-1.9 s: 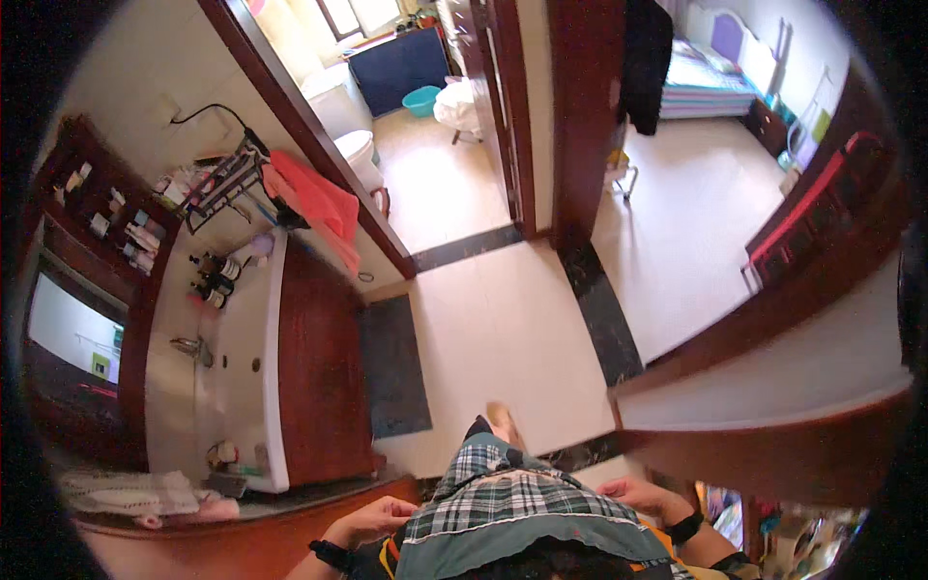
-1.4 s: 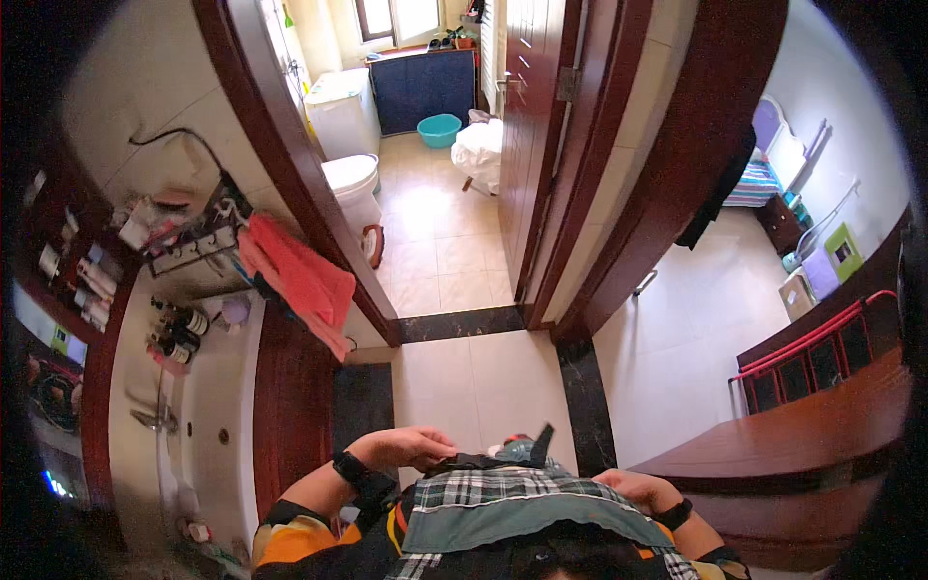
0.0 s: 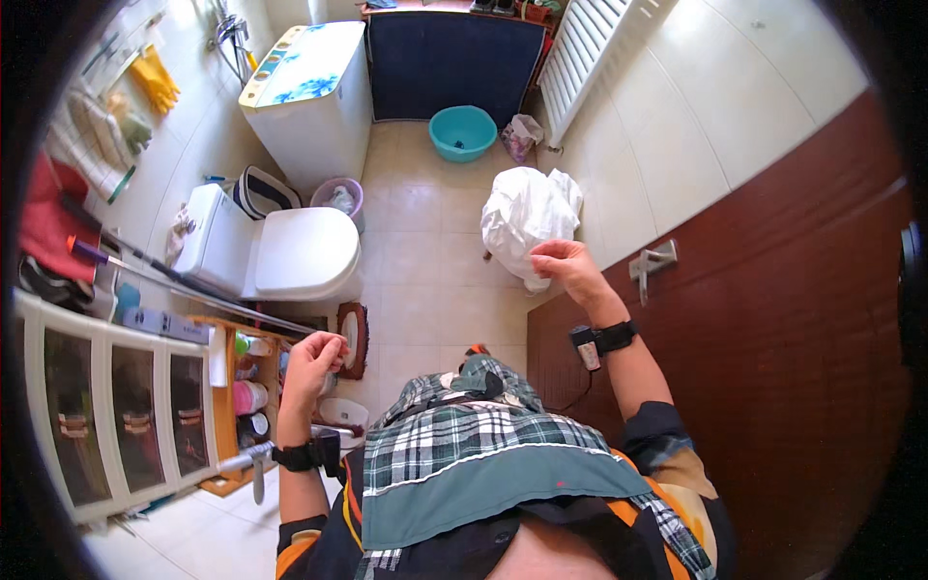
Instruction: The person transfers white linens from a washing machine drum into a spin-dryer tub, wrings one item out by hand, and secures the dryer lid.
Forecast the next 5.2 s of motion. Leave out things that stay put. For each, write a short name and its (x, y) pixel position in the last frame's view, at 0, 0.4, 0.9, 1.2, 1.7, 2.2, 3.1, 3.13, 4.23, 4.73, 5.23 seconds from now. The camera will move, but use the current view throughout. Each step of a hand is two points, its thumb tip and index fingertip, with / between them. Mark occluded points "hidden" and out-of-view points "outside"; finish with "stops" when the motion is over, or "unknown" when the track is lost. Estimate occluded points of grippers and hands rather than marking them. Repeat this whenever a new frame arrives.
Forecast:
large floral washer lid: (296, 81) (296, 81) (296, 81) (296, 81) (307, 79) (315, 72) (261, 58) (263, 54) stops
small floral spin-dryer lid: (322, 41) (322, 41) (322, 41) (322, 41) (322, 41) (322, 41) (331, 45) (332, 47) (284, 35) (276, 28) (276, 28)
translucent inner spin-dryer lid: hidden hidden hidden hidden hidden hidden hidden hidden (329, 35) (332, 55) (332, 53)
left hand: (338, 340)/(345, 343) (308, 215)/(312, 222) (329, 121)/(332, 125) (326, 122)/(329, 127) (321, 122)/(329, 124) (312, 118)/(316, 121) (230, 71)/(222, 82) (238, 71)/(231, 80) (307, 42)/(310, 42) (349, 59)/(345, 63) (347, 53)/(340, 63)
right hand: (536, 258)/(533, 255) (533, 140)/(531, 139) (432, 51)/(429, 50) (404, 31)/(403, 29) (374, 24)/(373, 23) (381, 28)/(380, 29) (360, 49)/(362, 51) (361, 51)/(364, 53) (280, 8)/(279, 11) (394, 5)/(392, 0) (434, 12)/(428, 6)

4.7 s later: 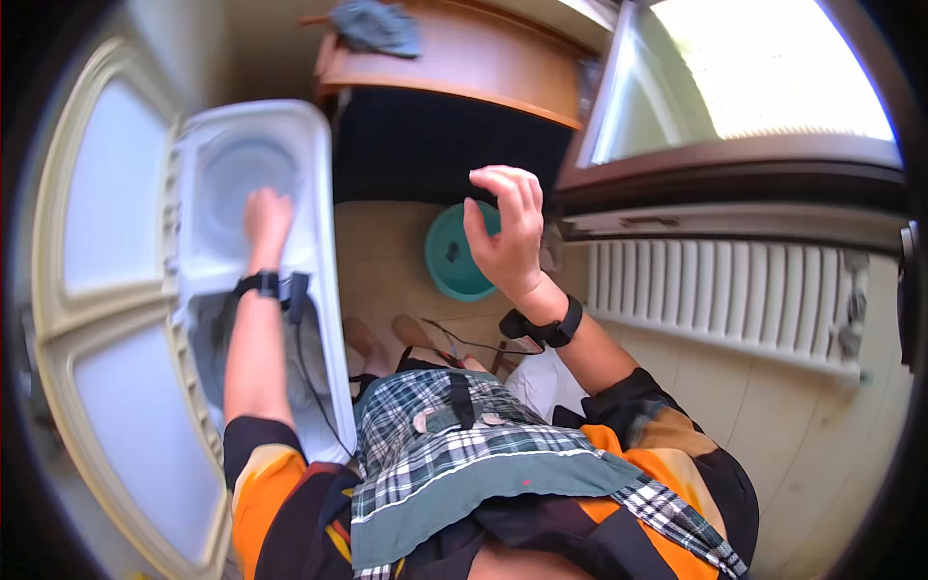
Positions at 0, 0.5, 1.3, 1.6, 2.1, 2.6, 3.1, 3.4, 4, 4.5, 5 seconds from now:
translucent inner spin-dryer lid: (244, 188) (245, 182) (237, 186) (172, 217) (152, 193) (152, 206) stops
brown-framed window sash: (732, 94) (750, 142) (744, 173) (729, 195) (756, 164) stops
white perforated plastic disc: hidden hidden hidden (251, 210) (251, 210) (260, 224) (283, 173) (413, 80) (434, 63) stops
small white cloth: hidden hidden hidden hidden hidden hidden hidden (254, 214) (262, 230) (225, 214) (423, 84)
left hand: (289, 195)/(278, 201) (285, 193)/(268, 207) (288, 192)/(266, 198) (210, 175)/(186, 186) (168, 223)/(158, 215) (271, 226)/(267, 234) (281, 161)/(275, 185) (226, 188)/(235, 196) (299, 224)/(292, 237) (169, 192)/(183, 184) (160, 212)/(159, 196)
right hand: (472, 197)/(473, 176) (563, 235)/(559, 213) (639, 284)/(650, 260) (643, 282)/(651, 261) (557, 210)/(563, 180) (484, 200)/(478, 175) (331, 175)/(333, 176) (466, 82)/(462, 81) (482, 153)/(488, 134) (298, 231)/(290, 163) (504, 98)/(495, 69)

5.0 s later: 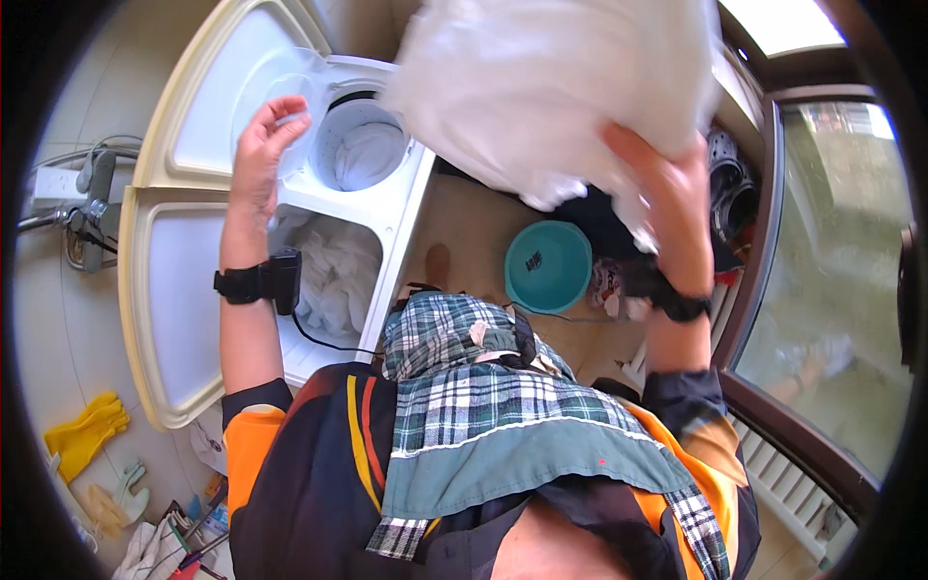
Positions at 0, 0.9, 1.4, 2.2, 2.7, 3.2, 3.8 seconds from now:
small white cloth: (551, 94) (542, 251) stops
white linen sheet: (367, 154) (382, 150) (387, 152) (431, 12) (607, 145) (650, 208) (630, 260)
left hand: (302, 112)/(303, 99) (393, 145)/(394, 124) (380, 138)/(379, 135) (384, 163)/(350, 121) (423, 115)/(437, 100) (638, 336)/(675, 304) (582, 300)/(603, 285)
right hand: (599, 134)/(602, 107) (571, 268)/(582, 249) (501, 187)/(506, 163) unknown

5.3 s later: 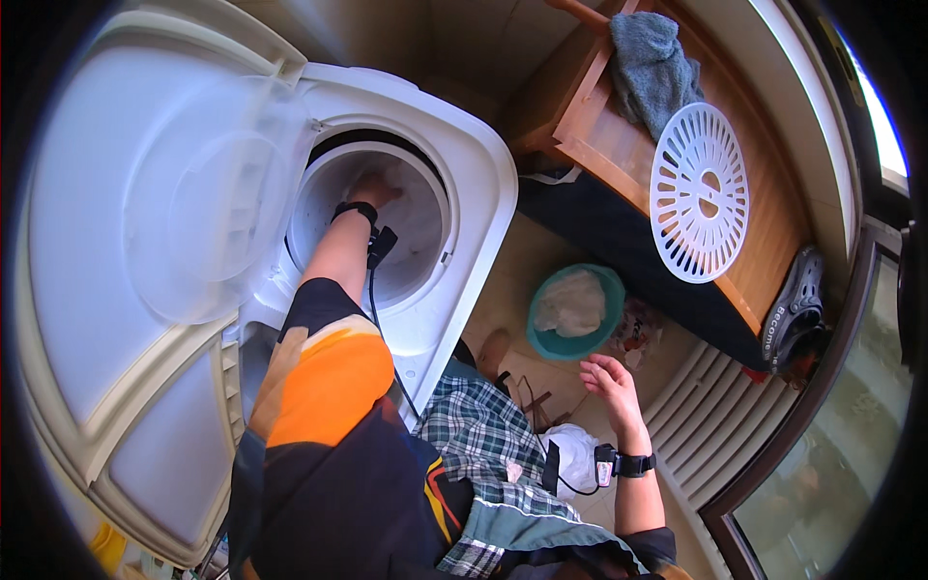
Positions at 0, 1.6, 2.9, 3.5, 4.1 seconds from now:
large white linen sheet: (399, 220) outside (668, 407) (676, 416) (457, 249)
left hand: (401, 194)/(388, 171) (499, 224)/(408, 133) (607, 558)/(627, 522) (629, 508)/(644, 476) (354, 254)/(373, 235)

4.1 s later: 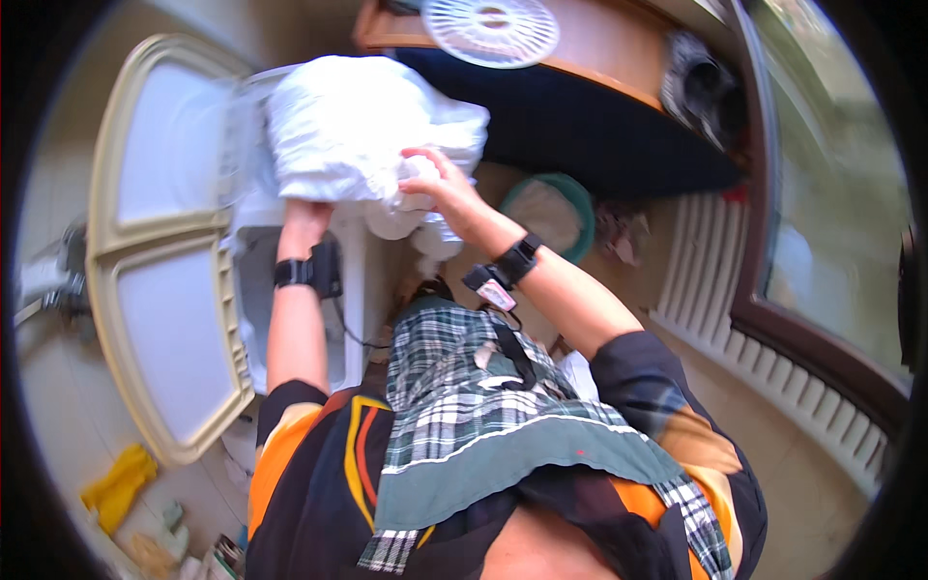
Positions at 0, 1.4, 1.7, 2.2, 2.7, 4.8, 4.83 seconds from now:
large white linen sheet: (370, 138) (543, 208) stops
wet white linen sheet: (304, 287) (304, 287) (304, 287) (350, 286) (303, 308) (284, 185) (282, 204)
left hand: (303, 163)/(317, 155) (498, 250)/(491, 234) (294, 297)/(299, 299) (355, 291)/(339, 271) (308, 345)/(304, 335) (251, 198)/(232, 195) (255, 225)/(241, 221)
right hand: (402, 187)/(401, 157) (577, 267)/(587, 257) (467, 197)/(461, 187) (325, 217)/(315, 212) (323, 278)/(309, 271) (298, 108)/(297, 94) (292, 132)/(289, 120)

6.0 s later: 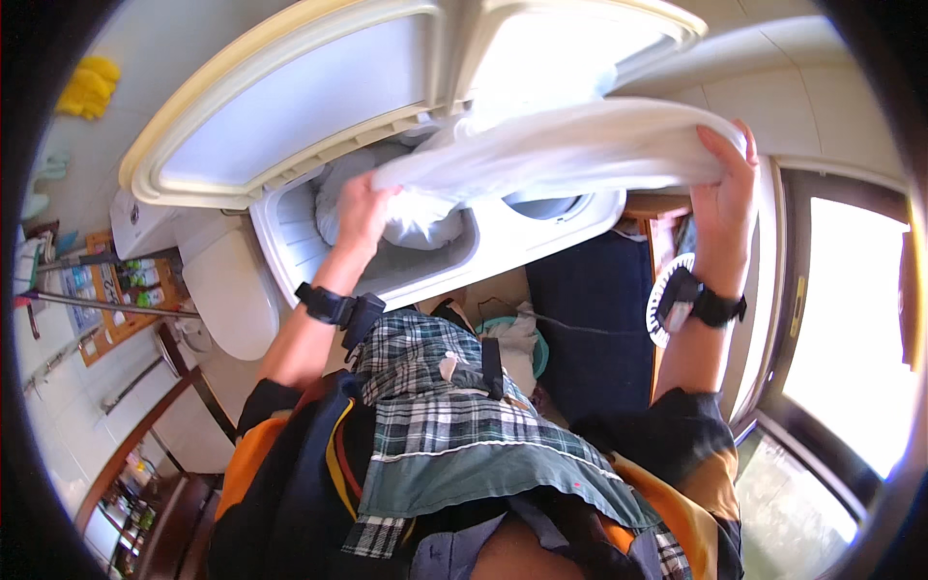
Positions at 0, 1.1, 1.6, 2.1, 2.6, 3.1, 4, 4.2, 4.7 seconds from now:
wet white linen sheet: (544, 152) (448, 185) (466, 196) (439, 203) (439, 193) (454, 183) (453, 196) (458, 181) (470, 172)
left hand: (398, 188)/(402, 181) (424, 187)/(424, 168) (404, 236)/(407, 218) (389, 190)/(388, 192) (290, 238)/(282, 237) (435, 201)/(437, 176) (434, 197)/(449, 192) (434, 192)/(443, 178) (460, 185)/(395, 141)
right hand: (698, 129)/(712, 115) (465, 177)/(439, 134) (525, 236)/(526, 225) (499, 209)/(491, 158) (588, 184)/(595, 178) (475, 222)/(447, 163) (478, 220)/(458, 165) (506, 193)/(509, 170) (488, 235)/(507, 149)

